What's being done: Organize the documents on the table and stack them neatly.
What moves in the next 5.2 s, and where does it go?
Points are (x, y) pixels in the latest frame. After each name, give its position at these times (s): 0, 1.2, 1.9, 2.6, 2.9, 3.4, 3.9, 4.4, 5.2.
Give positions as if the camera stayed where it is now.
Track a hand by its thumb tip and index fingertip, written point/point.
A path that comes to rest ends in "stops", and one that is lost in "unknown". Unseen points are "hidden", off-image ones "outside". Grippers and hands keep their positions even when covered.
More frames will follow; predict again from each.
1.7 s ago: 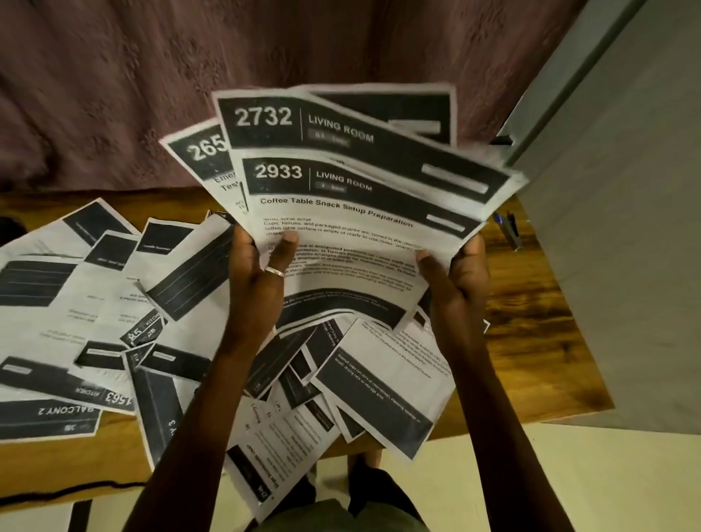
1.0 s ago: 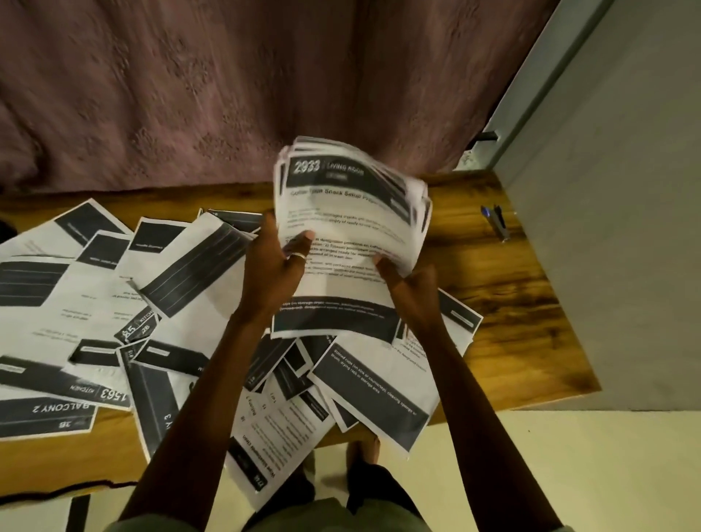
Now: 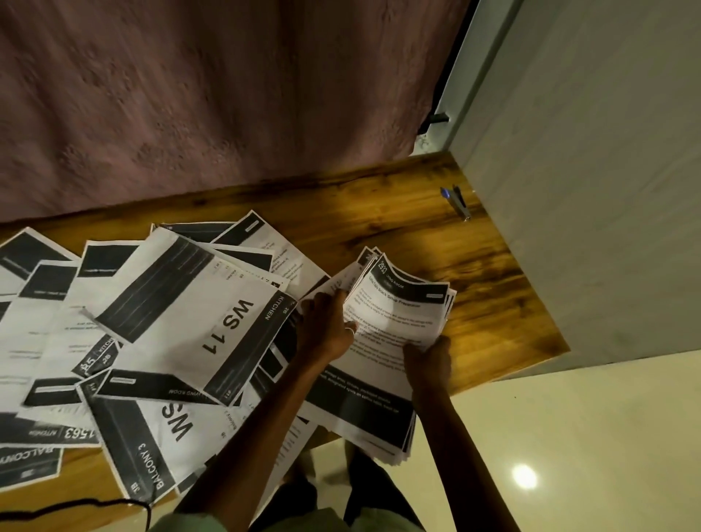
stack of printed papers: (380, 356) (349, 314) (202, 359) (62, 419) (76, 406) (101, 396) (70, 379) (85, 390) (81, 394)
WS 11 Kitchen sheet: (195, 315) (195, 315) (195, 315) (147, 323) (129, 284) outside outside outside outside
1654 Living Room sheet: hidden hidden hidden hidden (161, 383) (161, 383) (161, 383) (161, 383) (122, 343)
left hand: (356, 325)/(343, 291) (306, 302)/(295, 279) (163, 381)/(142, 367) (4, 442)/outside (15, 428)/outside (53, 416)/(28, 392) outside/(40, 406) (55, 408)/(23, 387) (31, 407)/outside
right hand: (408, 345)/(428, 339) (393, 294)/(385, 288) (213, 304)/(210, 303) (235, 309)/(250, 266) (229, 240)/(220, 215) (38, 201)/(56, 195) (46, 402)/(37, 398) (72, 342)/(54, 312) (234, 307)/(256, 292)

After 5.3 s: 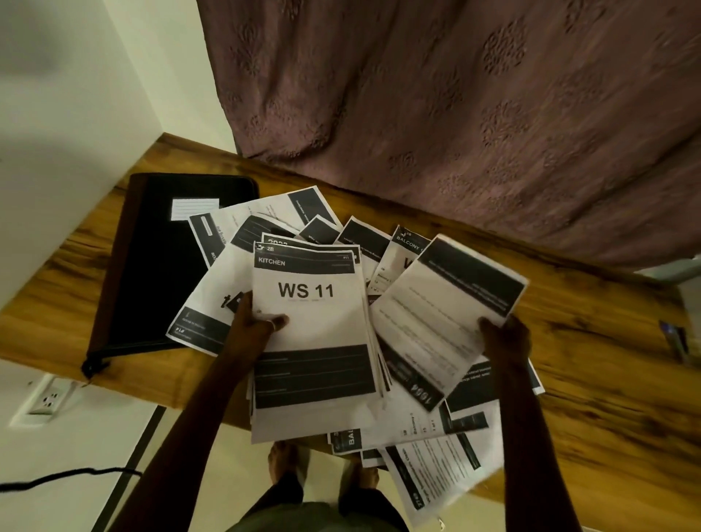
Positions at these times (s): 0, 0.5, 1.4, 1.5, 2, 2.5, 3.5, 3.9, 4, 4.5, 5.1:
stack of printed papers: (313, 332) (318, 331) (313, 331) (312, 322) (268, 230) (247, 229) (248, 269) (271, 274) (274, 278) (271, 278) (264, 275)
WS 11 Kitchen sheet: (312, 342) (320, 342) (287, 410) (285, 396) (273, 313) (262, 317) (248, 358) (263, 360) (268, 362) (263, 366) (257, 363)
1654 Living Room sheet: (444, 320) (465, 294) (332, 319) (330, 310) (282, 215) (256, 214) (252, 254) (281, 260) (285, 265) (283, 266) (276, 264)
2930 Living Room sheet: (482, 378) (482, 378) (482, 378) (465, 335) (472, 330) (446, 372) (475, 406) (489, 422) (480, 444) (466, 430) (435, 372)
WS 15 Balcony 3 sheet: (407, 422) (407, 422) (407, 422) (407, 422) (407, 422) (407, 422) (444, 483) (462, 513) outside (463, 514) (457, 441)
2714 printed sheet: (449, 463) (449, 463) (449, 463) (449, 463) (449, 463) (449, 463) (449, 463) (449, 463) (449, 463) (402, 429) (383, 397)
left hand: (286, 320)/(271, 296) (292, 319)/(274, 299) (279, 323)/(269, 298) (276, 315)/(265, 289) (244, 250)/(212, 229) (227, 259)/(196, 242) (217, 291)/(190, 275) (241, 292)/(219, 272) (248, 294)/(226, 273) (245, 299)/(223, 278) (240, 299)/(219, 275)
right hand: (479, 320)/(491, 316) (459, 339)/(465, 328) (453, 326)/(450, 337) (480, 319)/(500, 321) (493, 311)/(497, 298) (424, 338)/(415, 322) unknown

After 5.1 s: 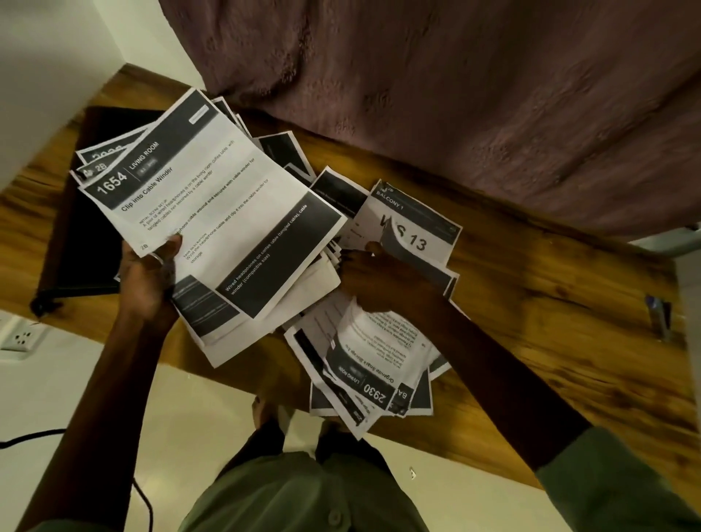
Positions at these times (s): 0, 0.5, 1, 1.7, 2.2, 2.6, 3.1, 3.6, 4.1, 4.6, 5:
stack of printed papers: (214, 219) (227, 215) (211, 211) (202, 216) (198, 224) (217, 241) (229, 269) (251, 300) (264, 303) (320, 284) (418, 286)
WS 11 Kitchen sheet: (208, 310) (211, 303) (201, 303) (194, 307) (184, 318) (191, 333) (194, 353) (214, 359) hidden hidden hidden
1654 Living Room sheet: (214, 204) (228, 201) (211, 194) (201, 199) (196, 206) (216, 226) (229, 255) (251, 285) hidden hidden hidden
2930 Living Room sheet: (389, 329) (538, 289) (411, 345) (373, 352) (414, 305) (378, 328) (367, 321) (412, 225) (265, 294) (322, 280) (421, 283)
WS 15 Balcony 3 sheet: (403, 397) hidden hidden (387, 428) hidden hidden hidden (302, 216) (184, 245) (240, 203) hidden
2714 printed sheet: (334, 351) (370, 336) (370, 336) (308, 384) hidden hidden hidden hidden hidden hidden hidden
34 Kitchen sheet: (353, 260) (353, 260) (353, 260) (353, 260) (353, 260) (353, 260) (298, 379) hidden hidden hidden hidden
left hand: (183, 242)/(163, 217) (193, 233)/(179, 208) (174, 231)/(157, 209) (166, 239)/(153, 216) (158, 244)/(147, 221) (169, 258)/(161, 232) (180, 276)/(176, 254) (217, 281)/(213, 269) (226, 283)/(210, 261) (283, 256)/(283, 238) (380, 271)/(368, 250)
right hand: (369, 297)/(349, 283) (569, 276)/(577, 255) (371, 319)/(361, 308) (344, 305)/(328, 284) (428, 267)/(430, 250) (396, 306)/(426, 295) (402, 296)/(413, 287) (441, 203)/(446, 191) (291, 273)/(309, 245) (367, 289)/(368, 266) (432, 289)/(442, 274)

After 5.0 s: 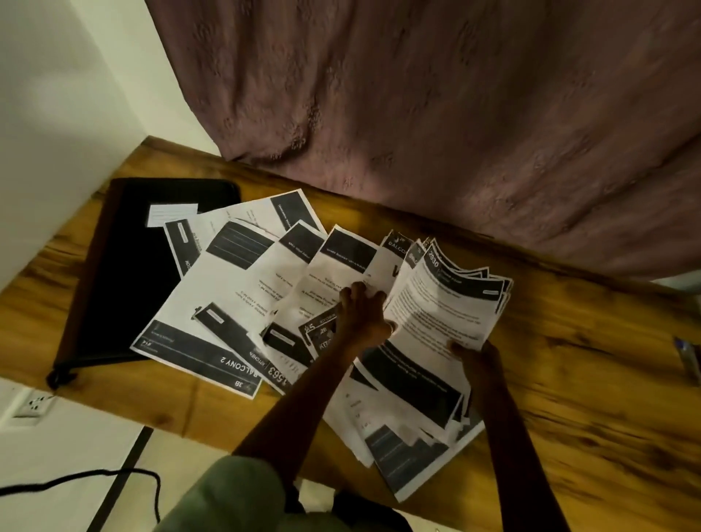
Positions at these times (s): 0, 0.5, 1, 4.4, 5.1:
stack of printed papers: (433, 340) (436, 339) (448, 337) hidden (327, 304)
2930 Living Room sheet: (436, 338) (438, 339) (453, 337) hidden (319, 295)
WS 13 Balcony 1 sheet: (389, 263) (413, 254) (442, 260) hidden hidden
printed sheet numbered 85: (329, 287) (329, 287) (329, 287) (324, 412) (367, 392)
left hand: (393, 326)/(379, 303) (399, 303)/(391, 289) (413, 319)/(407, 297) (263, 298)/(264, 292) (281, 209)/(288, 206)
right hand: (447, 343)/(456, 326) (448, 343)/(458, 331) (460, 338)/(470, 328) unknown

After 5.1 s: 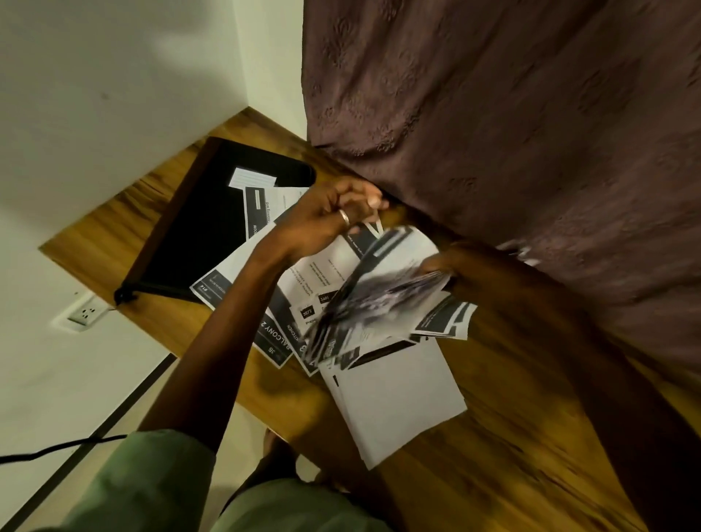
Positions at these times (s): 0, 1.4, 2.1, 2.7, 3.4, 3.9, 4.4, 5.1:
stack of printed papers: (383, 302) (396, 367) (426, 315) (378, 306) (343, 281) (359, 275) (375, 268) (327, 238)
2930 Living Room sheet: (378, 291) (395, 363) (426, 313) (378, 306) (345, 286) (357, 277) (370, 269) (328, 241)
1563 Kitchen sheet: (318, 285) (318, 285) (310, 309) (268, 286) hidden hidden hidden hidden
Balcony 2 sheet: (241, 280) (241, 280) (241, 280) (241, 280) (240, 276) (296, 241) (288, 201) hidden
printed sheet with dark bands: (274, 205) (274, 205) (274, 205) (274, 205) (274, 205) (274, 205) (259, 193) hidden
left hand: (371, 202)/(377, 201) (366, 355)/(347, 327) (308, 319)/(290, 319) (279, 311)/(279, 307) (241, 312)/(243, 316) (262, 268)/(261, 257) (277, 223)/(265, 222) (279, 214)/(267, 199)
right hand: (436, 287)/(419, 283) (412, 337)/(417, 317) (458, 293)/(454, 280) (406, 275)/(399, 259) (360, 248)/(349, 243) unknown

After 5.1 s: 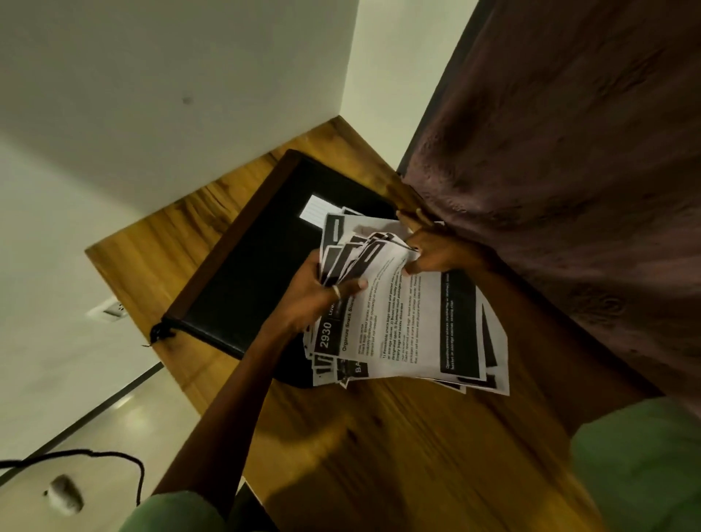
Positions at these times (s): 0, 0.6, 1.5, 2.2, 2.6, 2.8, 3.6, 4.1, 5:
stack of printed papers: (400, 313) (417, 339) (459, 427) (577, 385) (548, 434) (548, 439) (549, 461) (549, 467) (550, 449)
2930 Living Room sheet: (400, 316) (417, 339) (467, 418) (572, 391) (539, 446) (538, 450) (532, 469) (533, 482) (544, 456)
left hand: (354, 282)/(342, 253) (400, 278)/(426, 256) (436, 381)/(416, 348) (514, 356)/(511, 319) (515, 403)/(504, 340) unknown
right hand: (401, 272)/(397, 223) (464, 319)/(466, 267) (499, 425)/(495, 410) (617, 455)/(647, 437) (592, 491)/(605, 446) unknown

